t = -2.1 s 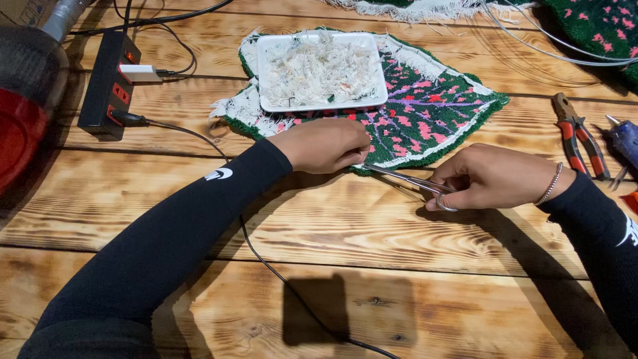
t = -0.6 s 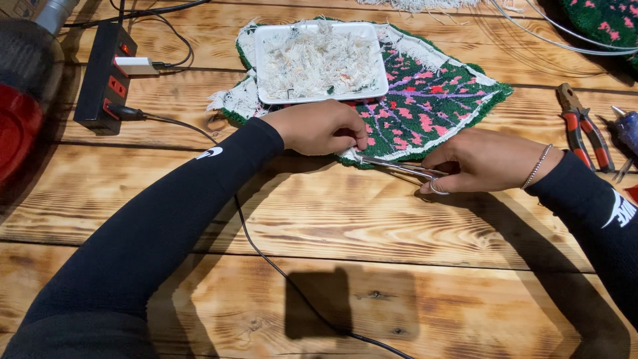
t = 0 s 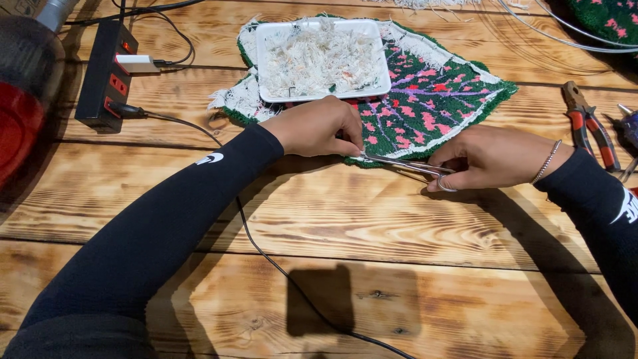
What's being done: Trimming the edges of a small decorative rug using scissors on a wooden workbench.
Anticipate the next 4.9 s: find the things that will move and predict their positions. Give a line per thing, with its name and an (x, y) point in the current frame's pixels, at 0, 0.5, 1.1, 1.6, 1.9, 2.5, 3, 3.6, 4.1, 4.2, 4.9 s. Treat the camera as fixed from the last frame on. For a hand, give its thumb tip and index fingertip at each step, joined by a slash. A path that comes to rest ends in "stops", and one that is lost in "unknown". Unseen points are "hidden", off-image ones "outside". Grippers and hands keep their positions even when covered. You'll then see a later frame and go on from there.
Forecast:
metal scissors: (411, 167) (410, 164) (408, 164) (407, 165) (403, 167) (398, 164) stops
left hand: (359, 155)/(357, 150) (362, 152)/(348, 146) (360, 149)/(347, 145) (360, 150)/(348, 144) (351, 156)/(354, 149) (355, 148)/(343, 142) (345, 154)/(347, 146) (346, 149)/(340, 142) (348, 148)/(339, 140) (347, 148)/(339, 139) (347, 140)/(342, 133)
right hand: (431, 194)/(427, 183) (432, 191)/(427, 180) (428, 191)/(423, 181) (427, 189)/(420, 180) (418, 195)/(420, 184) (418, 191)/(418, 180) (413, 194)/(417, 182) (413, 195)/(418, 182) (413, 191)/(412, 176) (412, 192)/(415, 177) (418, 194)/(424, 175)

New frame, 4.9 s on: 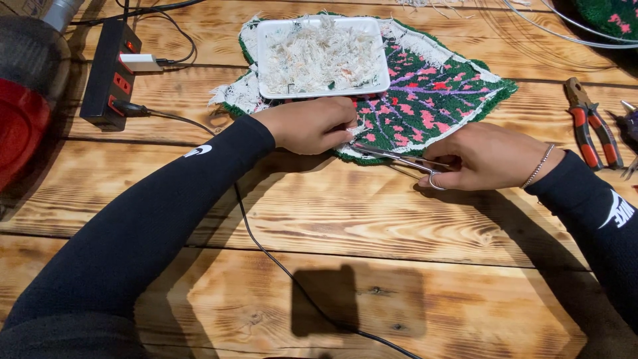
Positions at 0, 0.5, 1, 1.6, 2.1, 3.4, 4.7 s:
metal scissors: (401, 160) (403, 156) (404, 150) (406, 93) (393, 62) (383, 43) (403, 53)
leaf-shaped rug with purple veins: (392, 91) (376, 92) stops
left hand: (350, 137)/(345, 130) (326, 51)/(319, 49) (302, 42)/(302, 42) (281, 65)/(284, 46) (271, 41)/(283, 38) (325, 50)/(329, 45) (266, 57)/(255, 49)
right hand: (421, 191)/(428, 172) (416, 185)/(426, 171) (422, 177)/(423, 156) (415, 122)/(424, 101) (404, 89)/(415, 72) (392, 72)/(408, 65) (392, 75)/(396, 80)

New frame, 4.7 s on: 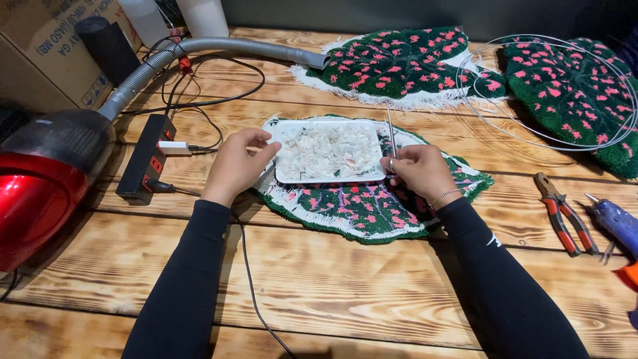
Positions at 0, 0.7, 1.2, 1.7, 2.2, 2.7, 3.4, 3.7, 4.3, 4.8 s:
metal scissors: (393, 146) (433, 137) (460, 170) (427, 242) (431, 250) (426, 248) (422, 244) (422, 243) (415, 242) (419, 236)
leaf-shaped rug with purple veins: (373, 186) (363, 179) (375, 182) (375, 185) (378, 188) (379, 188) (375, 190) stops
white foam tray of yarn scraps: (330, 151) (361, 142) (364, 153) stops
left hand: (277, 146)/(268, 138) (306, 147)/(298, 129) (294, 179)/(283, 161) (366, 230)/(375, 217) (372, 228)/(368, 226) (365, 234)/(359, 230) (368, 230)/(366, 229) (372, 229)/(363, 229) (362, 232)/(361, 227) (365, 229)/(357, 232)
right hand: (384, 162)/(387, 165) (419, 160)/(423, 158) (452, 201)/(452, 202) (454, 270)/(442, 249) (453, 275)/(453, 252) (451, 271)/(451, 252) (444, 266)/(446, 248) (444, 263)/(444, 248) (438, 261)/(438, 244) (444, 254)/(442, 238)

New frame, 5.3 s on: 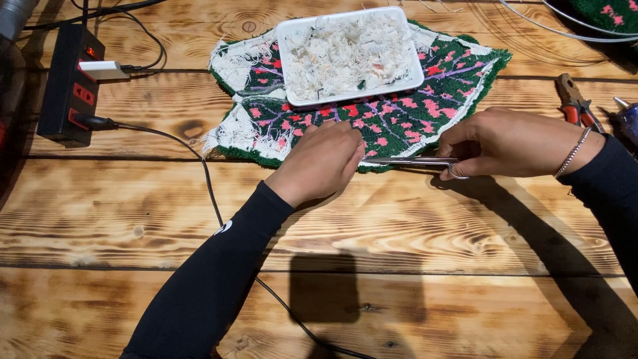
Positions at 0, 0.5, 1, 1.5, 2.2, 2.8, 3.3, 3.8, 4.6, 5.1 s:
left hand: (362, 151)/(351, 153) (358, 149)/(348, 151) (360, 155)/(350, 157) (357, 152)/(351, 150) (362, 152)/(351, 152) (362, 155)/(352, 151) (361, 150)/(350, 150) (344, 74)/(334, 75) (340, 60)/(338, 62) (347, 153)/(354, 141)
right hand: (447, 180)/(442, 168) (446, 188)/(446, 166) (445, 186)/(444, 168) (443, 186)/(442, 168) (444, 185)/(446, 168) (442, 195)/(454, 178) (436, 191)/(446, 172) (444, 191)/(458, 169) (441, 191)/(464, 165) (435, 200)/(451, 174)

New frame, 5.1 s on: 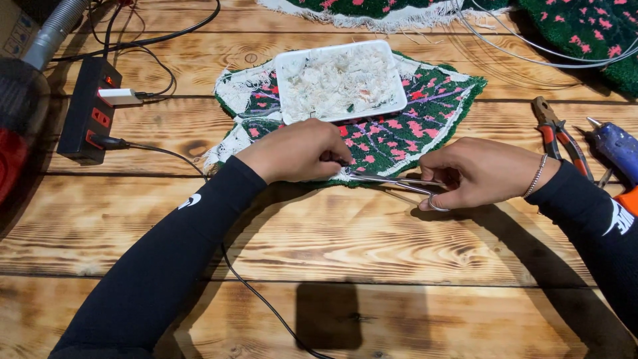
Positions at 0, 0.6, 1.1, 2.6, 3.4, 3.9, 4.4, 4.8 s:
left hand: (337, 171)/(344, 160) (348, 170)/(343, 166) (348, 169)/(340, 166) (347, 167)/(338, 165) (336, 167)/(341, 162) (336, 172)/(342, 164) (345, 169)/(341, 164) (342, 146)/(336, 146)
right hand: (419, 213)/(435, 188) (416, 216)/(429, 192) (417, 208)/(432, 195) (409, 213)/(427, 199) (412, 210)/(432, 196) (410, 211)/(425, 192) (419, 211)/(430, 190) (413, 212)/(424, 193)

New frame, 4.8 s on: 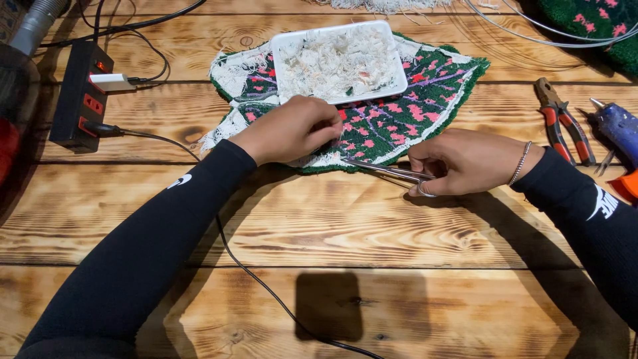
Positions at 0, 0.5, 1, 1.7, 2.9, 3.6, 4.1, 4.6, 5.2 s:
metal scissors: (393, 173) (395, 169) (410, 163) (398, 170) (399, 162) (396, 168) (395, 170) (387, 172) (387, 172)
left hand: (339, 131)/(333, 131) (313, 68)/(314, 64) (337, 161)/(337, 155) (339, 157)/(338, 149) (319, 68)/(312, 74) (333, 155)/(344, 147) (337, 156)/(332, 150) stops
right hand: (411, 197)/(423, 178) (414, 194)/(427, 176) (431, 187)/(446, 170) (419, 195)/(432, 173) (417, 188)/(431, 166) (414, 194)/(424, 176) (409, 197)/(424, 177) (402, 200)/(420, 179) (400, 200)/(422, 178)

